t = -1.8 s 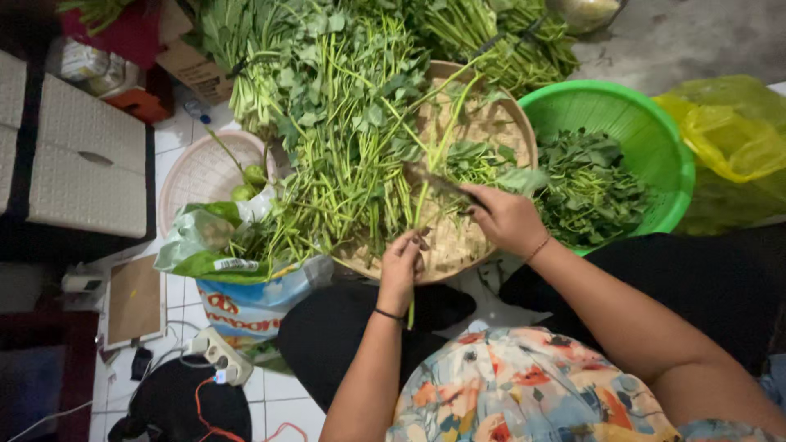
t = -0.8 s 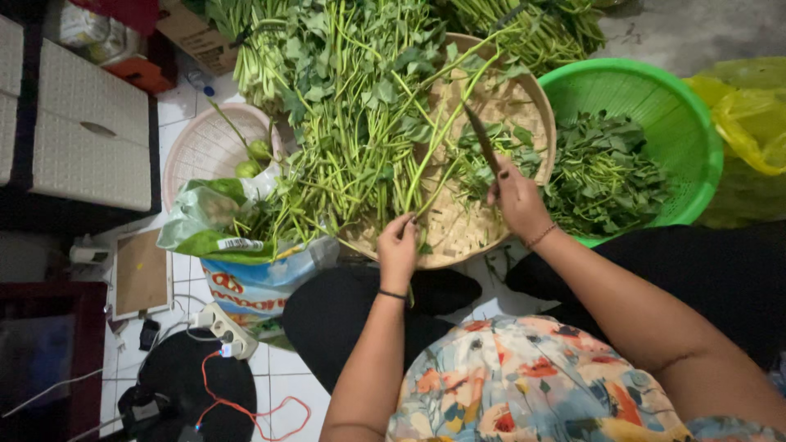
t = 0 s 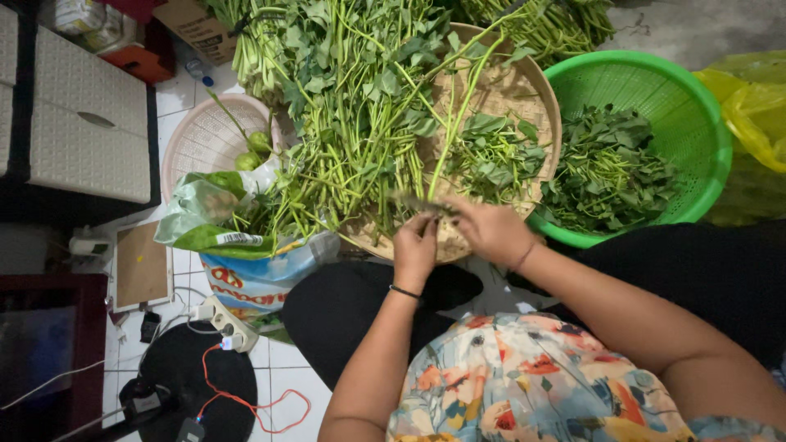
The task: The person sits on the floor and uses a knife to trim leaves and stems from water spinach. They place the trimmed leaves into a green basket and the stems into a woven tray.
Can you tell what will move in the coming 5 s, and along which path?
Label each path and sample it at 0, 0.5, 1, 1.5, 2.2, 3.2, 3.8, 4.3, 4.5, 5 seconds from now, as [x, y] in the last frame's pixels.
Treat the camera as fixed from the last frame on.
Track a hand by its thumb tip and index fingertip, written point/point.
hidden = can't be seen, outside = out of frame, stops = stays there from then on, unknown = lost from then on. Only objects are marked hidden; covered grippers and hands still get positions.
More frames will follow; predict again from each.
kitchen knife with wooden handle: [437, 209] [469, 186] [478, 160] [470, 166] [497, 119] [454, 138] [477, 119] [462, 167] [463, 159] [448, 153]
long water spinach stalk: [436, 178] [456, 169] [513, 125] [410, 137] [406, 169] [417, 196] [423, 198] [439, 202] [440, 203] [448, 205]
left hand: [434, 222]/[435, 216] [445, 229]/[449, 218] [436, 223]/[435, 188] [392, 182]/[395, 164] [393, 180]/[406, 168] [410, 197]/[431, 187] [417, 197]/[437, 189] [434, 199]/[448, 195] [435, 203]/[450, 198] [437, 211]/[453, 209]
right hand: [459, 223]/[448, 197] [472, 195]/[471, 185] [466, 193]/[471, 199] [478, 191]/[477, 199] [510, 139]/[493, 139] [470, 158]/[461, 137] [494, 139]/[501, 144] [466, 171]/[473, 162] [472, 162]/[480, 159] [471, 165]/[472, 175]

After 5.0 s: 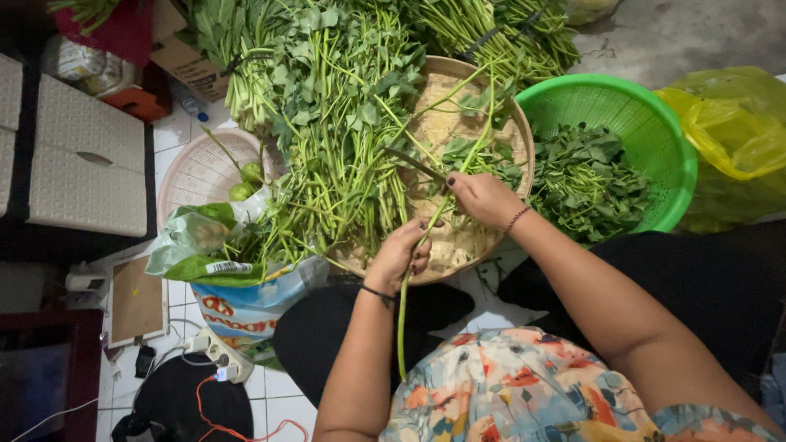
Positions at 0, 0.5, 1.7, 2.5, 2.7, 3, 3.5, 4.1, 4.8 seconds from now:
kitchen knife with wooden handle: [430, 173] [424, 180] [429, 156] [407, 225] [424, 200] [452, 146] [477, 143] [456, 203] [457, 173]
long water spinach stalk: [432, 222] [433, 224] [298, 137] hidden hidden hidden hidden hidden hidden
long water spinach stalk: hidden hidden hidden [361, 139] [291, 107] [330, 138] [406, 196] [437, 212] [465, 214]
left hand: [423, 228]/[437, 226] [426, 228]/[439, 225] [284, 164]/[283, 143] [343, 151]/[346, 142] [256, 141]/[261, 129] [263, 168]/[273, 158] [358, 192]/[352, 179] [395, 194]/[389, 182] [447, 218]/[449, 205]
right hand: [452, 183]/[454, 193] [448, 188]/[452, 194] [455, 175]/[451, 174] [425, 239]/[407, 190] [437, 204]/[422, 189] [477, 157]/[452, 167] [500, 164]/[491, 183] [474, 209]/[467, 229] [478, 183]/[480, 185]

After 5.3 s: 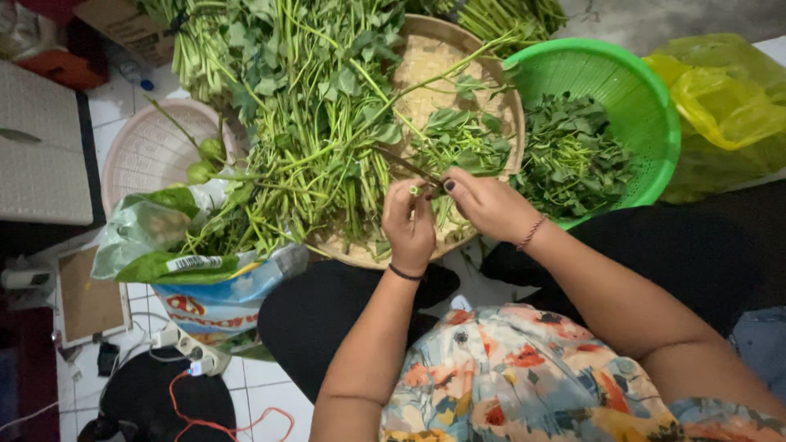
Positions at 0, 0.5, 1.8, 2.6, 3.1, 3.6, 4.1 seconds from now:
kitchen knife with wooden handle: [422, 174] [469, 160] [428, 183] [436, 180] [434, 158] [439, 152] [427, 174]
long water spinach stalk: [432, 193] [437, 213] [459, 229] [466, 230] [473, 236] [464, 241] [462, 240]
left hand: [424, 195]/[422, 183] [415, 221]/[402, 212] [433, 185]/[423, 158] [438, 182]/[438, 165] [457, 188]/[462, 181] [458, 207]/[464, 185] [441, 185]/[441, 166]
right hand: [451, 187]/[446, 183] [487, 158]/[465, 192] [446, 198]/[435, 160] [458, 195]/[453, 156] [455, 178]/[452, 144] [459, 171]/[460, 153] [450, 192]/[447, 146]

